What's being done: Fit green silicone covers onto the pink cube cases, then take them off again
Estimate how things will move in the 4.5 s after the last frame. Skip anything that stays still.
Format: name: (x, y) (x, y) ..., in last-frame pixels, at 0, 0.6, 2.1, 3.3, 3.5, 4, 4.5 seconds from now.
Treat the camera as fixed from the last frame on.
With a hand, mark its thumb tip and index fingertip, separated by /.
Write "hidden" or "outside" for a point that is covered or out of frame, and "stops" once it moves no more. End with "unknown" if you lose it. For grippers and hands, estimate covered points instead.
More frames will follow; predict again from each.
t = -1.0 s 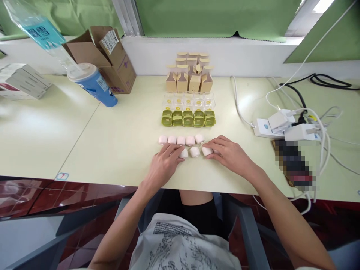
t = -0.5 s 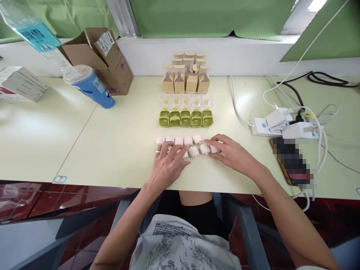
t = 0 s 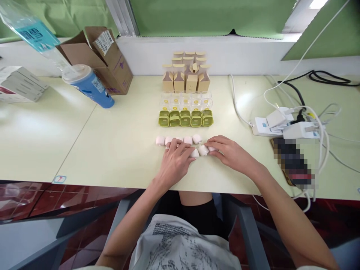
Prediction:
pale pink cube case: hidden (169, 157) hidden (160, 153) (159, 152) (161, 152) hidden
pale pink cube case: hidden hidden (173, 159) (170, 154) stops
pale pink cube case: (194, 153) hidden (182, 158) (179, 153) stops
pale pink cube case: (203, 150) (202, 151) (191, 154) (189, 152) stops
pale pink cube case: (212, 149) (210, 150) (200, 153) hidden hidden (196, 151) hidden
left hand: (192, 155)/(193, 150) (198, 154)/(199, 149) (177, 160)/(179, 157) (166, 156)/(171, 151) (164, 154)/(169, 146) (177, 162)/(173, 133) (180, 165)/(177, 138)
right hand: (209, 150)/(202, 147) (210, 152)/(202, 147) (201, 155)/(197, 152) (189, 153)/(188, 149) (189, 152)/(188, 148) (180, 161)/(183, 132) (175, 161)/(179, 138)

